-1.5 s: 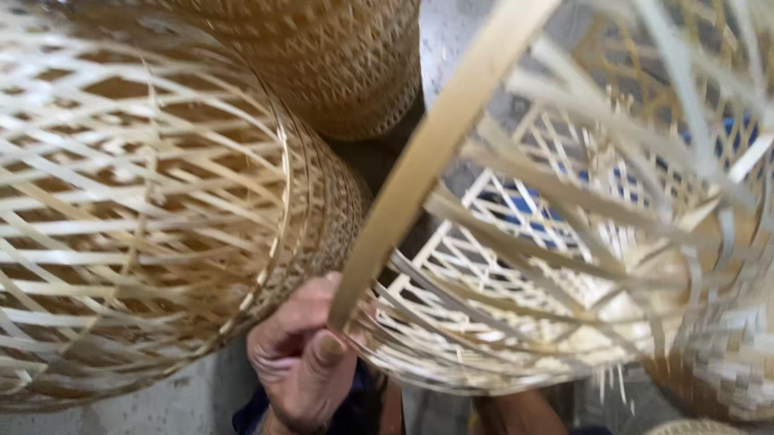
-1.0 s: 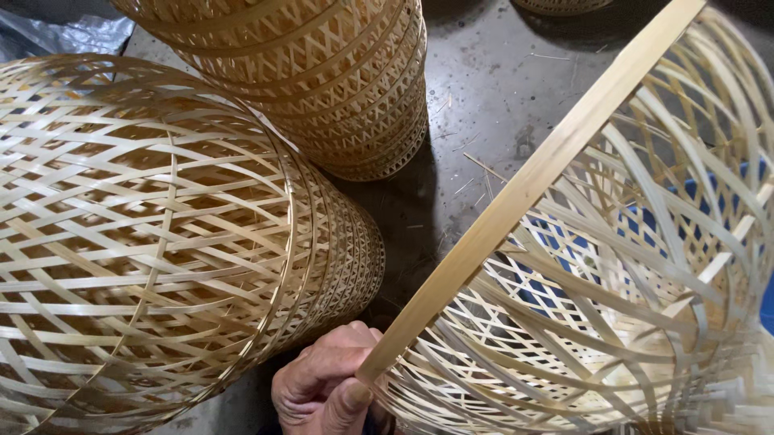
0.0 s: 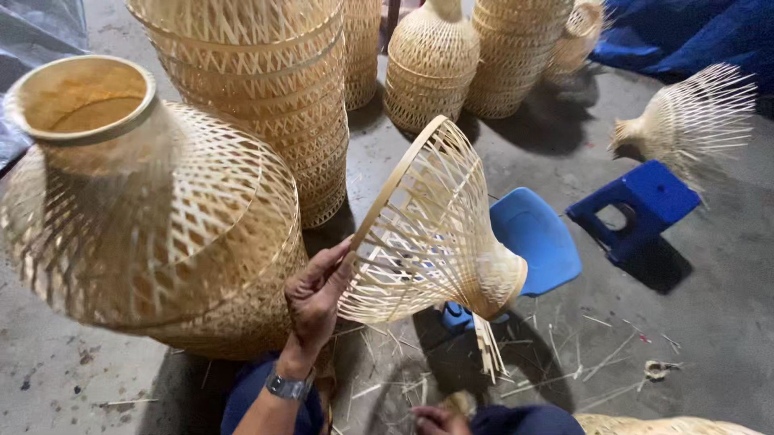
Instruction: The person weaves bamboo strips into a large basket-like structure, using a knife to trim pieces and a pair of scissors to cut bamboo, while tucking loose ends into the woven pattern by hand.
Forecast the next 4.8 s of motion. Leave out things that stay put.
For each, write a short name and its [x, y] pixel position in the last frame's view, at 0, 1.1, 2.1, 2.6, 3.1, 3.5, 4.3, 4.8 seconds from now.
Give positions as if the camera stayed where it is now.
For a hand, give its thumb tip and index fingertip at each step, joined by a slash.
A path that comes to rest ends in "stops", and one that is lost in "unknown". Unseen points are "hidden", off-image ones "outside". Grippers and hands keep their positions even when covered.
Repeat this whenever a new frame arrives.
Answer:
funnel-shaped woven bamboo basket piece: [429, 236] [452, 409] outside outside [449, 431] [454, 426] outside outside
thin bamboo strip: hidden outside [442, 382] [411, 371] [499, 369] [483, 380] hidden hidden
left hand: [347, 266]/[346, 242] [367, 318]/[381, 304] [404, 373]/[395, 324] [387, 369]/[399, 357] [361, 350]/[375, 345] [364, 350]/[376, 342] [385, 347]/[385, 315] [390, 356]/[393, 326]
right hand: [408, 413]/[403, 404] outside [488, 408]/[478, 394] [420, 393]/[434, 384] [637, 400]/[643, 413] [577, 415]/[584, 390] [547, 405]/[551, 402] outside

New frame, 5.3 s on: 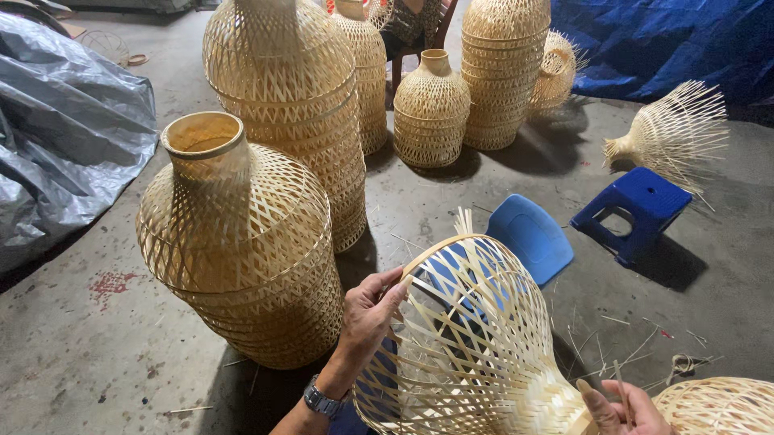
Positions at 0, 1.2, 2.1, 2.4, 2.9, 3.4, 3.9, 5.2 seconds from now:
funnel-shaped woven bamboo basket piece: [466, 350] [481, 320] [445, 333] [431, 332] [422, 333] [427, 330] [430, 329] [437, 328]
thin bamboo strip: [624, 396] [638, 324] [571, 275] [562, 269] [443, 345] [452, 346] [456, 347] [452, 357]
left hand: [404, 288]/[404, 270] [384, 296]/[392, 279] [353, 330]/[400, 310] [353, 335]/[401, 312] [346, 341]/[391, 315] [353, 346]/[400, 322] [356, 350]/[403, 325] [365, 368]/[422, 337]
right hand: [594, 391]/[612, 389] [598, 329]/[610, 313] [545, 290]/[540, 282] [553, 289]/[553, 273] [484, 355]/[481, 353] [484, 349]/[485, 354] [486, 350]/[484, 360] [485, 355]/[482, 367]

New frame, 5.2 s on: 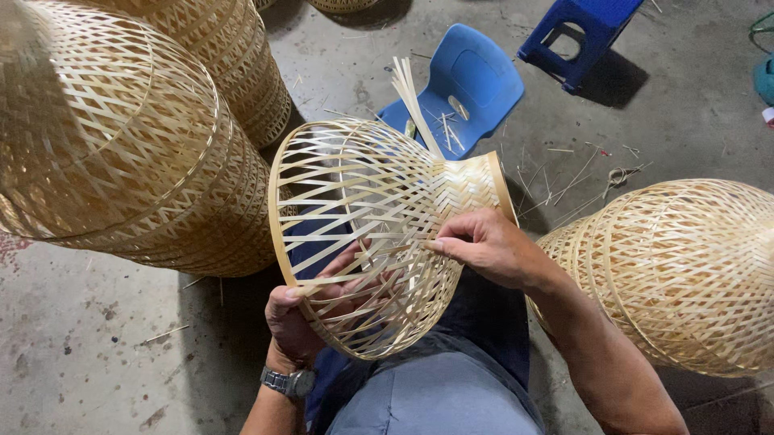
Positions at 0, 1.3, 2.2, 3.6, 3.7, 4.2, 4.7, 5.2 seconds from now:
funnel-shaped woven bamboo basket piece: [377, 230] [385, 227] [383, 230] [411, 238] stops
thin bamboo strip: [399, 256] [394, 265] [394, 269] [454, 286] [456, 286] [443, 274] [437, 266] [428, 258]
left hand: [295, 292]/[366, 242] [295, 283]/[365, 238] [289, 284]/[363, 240] [400, 197]/[322, 140] [405, 207]/[327, 143] [408, 224]/[331, 148] [406, 222]/[331, 149] [406, 225]/[329, 154]
right hand: [435, 246]/[434, 259] [420, 257]/[425, 246] [415, 261]/[411, 246] [532, 271]/[533, 249] [533, 275]/[532, 252] [460, 311]/[475, 293] [467, 297]/[464, 274] [456, 297]/[439, 258]

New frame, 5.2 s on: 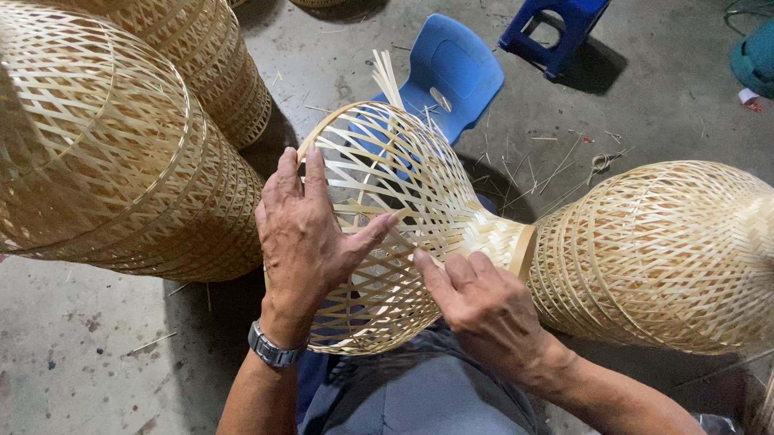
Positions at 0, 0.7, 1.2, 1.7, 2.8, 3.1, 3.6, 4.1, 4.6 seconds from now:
thin bamboo strip: [414, 251] [423, 251] [420, 252] [422, 255] [426, 260] stops
left hand: [390, 220]/[308, 150] [372, 237]/[312, 155] [374, 240]/[311, 157] [372, 242]/[311, 159] [386, 233]/[315, 165] [387, 234]/[316, 164] [385, 233]/[311, 163] [382, 235]/[313, 162] [379, 238]/[314, 163]
right hand: [444, 289]/[425, 251] [458, 300]/[437, 255] [458, 300]/[437, 253] [449, 294]/[435, 258] [441, 265]/[442, 267] [439, 271]/[433, 271] [448, 271]/[446, 271] [453, 272]/[453, 272] [453, 274]/[449, 272]

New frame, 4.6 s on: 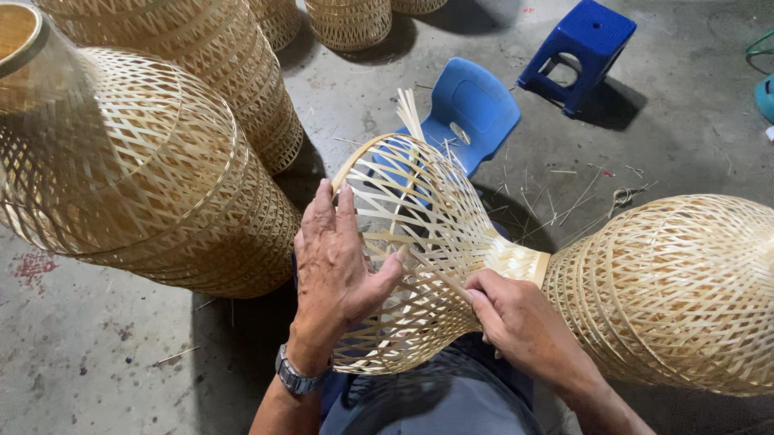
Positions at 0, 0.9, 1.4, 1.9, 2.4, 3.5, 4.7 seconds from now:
funnel-shaped woven bamboo basket piece: [414, 256] [412, 259] [410, 265] [419, 267] [423, 227] [402, 253] [404, 256]
left hand: [398, 258]/[340, 187] [397, 258]/[339, 188] [364, 230]/[329, 184] [341, 221]/[326, 185] [310, 265]/[357, 230] [322, 284]/[373, 256] [328, 273]/[378, 258]
right hand: [468, 295]/[464, 293] [450, 286]/[453, 287] [483, 249]/[495, 223] [544, 286]/[542, 281] [558, 229]/[542, 221] [412, 297]/[400, 278] [398, 288]/[399, 279]

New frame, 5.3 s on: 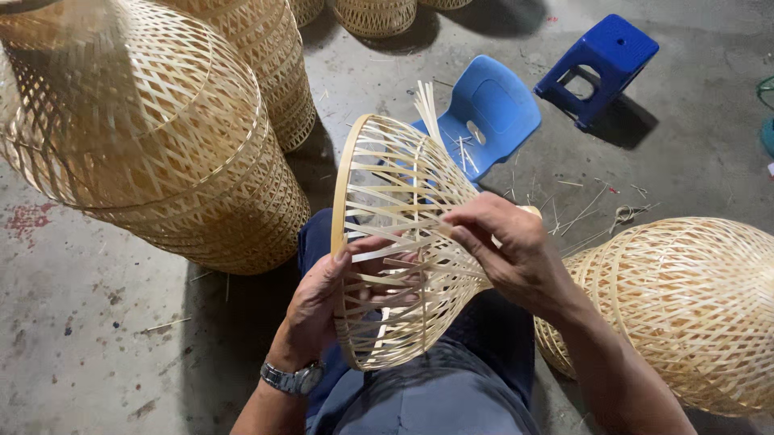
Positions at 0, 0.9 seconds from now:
right hand: [447, 236]/[442, 219] [445, 280]/[439, 262]

